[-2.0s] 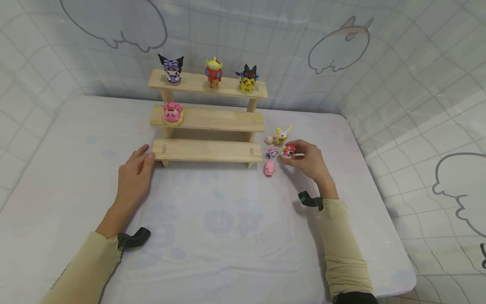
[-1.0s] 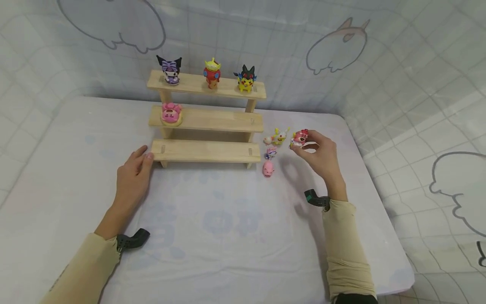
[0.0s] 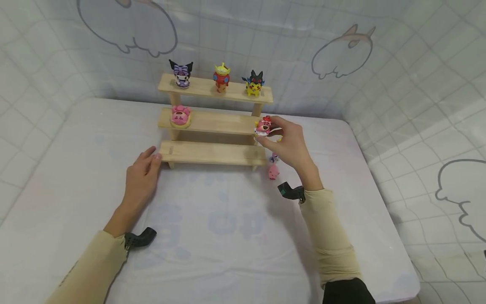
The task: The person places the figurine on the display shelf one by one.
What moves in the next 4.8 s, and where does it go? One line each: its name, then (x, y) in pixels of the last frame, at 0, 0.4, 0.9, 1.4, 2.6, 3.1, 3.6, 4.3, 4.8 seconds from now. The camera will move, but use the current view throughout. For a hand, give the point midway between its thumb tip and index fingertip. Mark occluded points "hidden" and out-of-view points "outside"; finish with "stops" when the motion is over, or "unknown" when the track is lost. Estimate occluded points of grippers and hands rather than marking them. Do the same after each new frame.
pink bear figurine with red hat and white outfit: (264, 127) (247, 117) (237, 118) (225, 115) (220, 114) stops
right hand: (253, 131) (236, 120) (228, 120) (216, 118) (235, 130) (272, 128) (288, 129) (282, 140) (283, 142)

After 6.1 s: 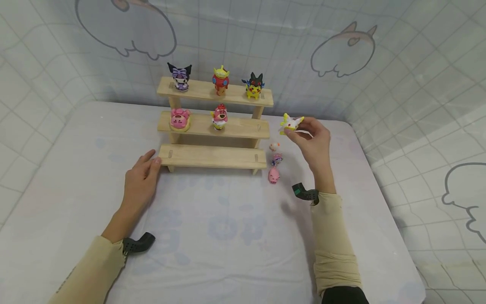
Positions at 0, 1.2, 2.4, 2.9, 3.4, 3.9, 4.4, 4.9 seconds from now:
yellow Pikachu figurine with white hood: (290, 124) (257, 123) (253, 120) stops
right hand: (285, 126) (252, 124) (250, 123) (269, 124) (285, 139) (280, 159) (269, 176) (267, 180)

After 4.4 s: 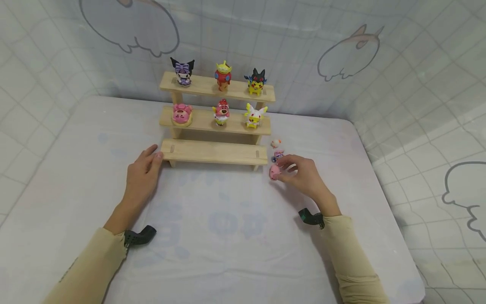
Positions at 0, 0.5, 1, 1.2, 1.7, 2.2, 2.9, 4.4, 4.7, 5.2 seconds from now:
pink pig figurine: (274, 172) (274, 174) (273, 173) (272, 173) (265, 169) (242, 161) (205, 155) (180, 149) stops
right hand: (270, 172) (267, 176) (266, 176) (265, 176) (258, 172) (235, 164) (196, 156) (171, 149) (173, 151) (197, 154)

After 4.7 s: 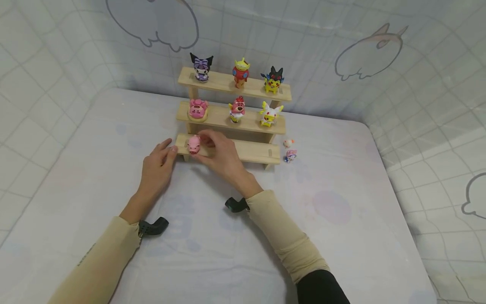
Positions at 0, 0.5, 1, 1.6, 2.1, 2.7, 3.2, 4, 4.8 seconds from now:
small purple figurine with pink hat: (290, 155) (290, 155) (290, 155) (290, 155) (290, 155) (290, 155) (289, 154) (290, 149) (268, 151)
right hand: (188, 146) (211, 150) (239, 156) (269, 147) (297, 139) (290, 147) (285, 150) (283, 147) (260, 150)

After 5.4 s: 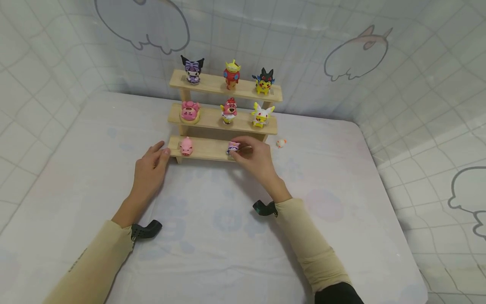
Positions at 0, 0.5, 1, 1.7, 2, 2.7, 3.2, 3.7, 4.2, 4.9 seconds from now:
right hand: (225, 147) (215, 147) (224, 148) (266, 141) (277, 135) (281, 136) (274, 140) stops

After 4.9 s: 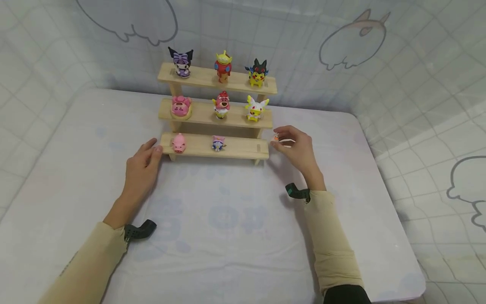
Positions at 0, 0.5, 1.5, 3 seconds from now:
tiny cream figurine with orange top: (274, 139) (259, 147) (252, 148) (252, 149)
right hand: (268, 137) (253, 146) (246, 148) (282, 141)

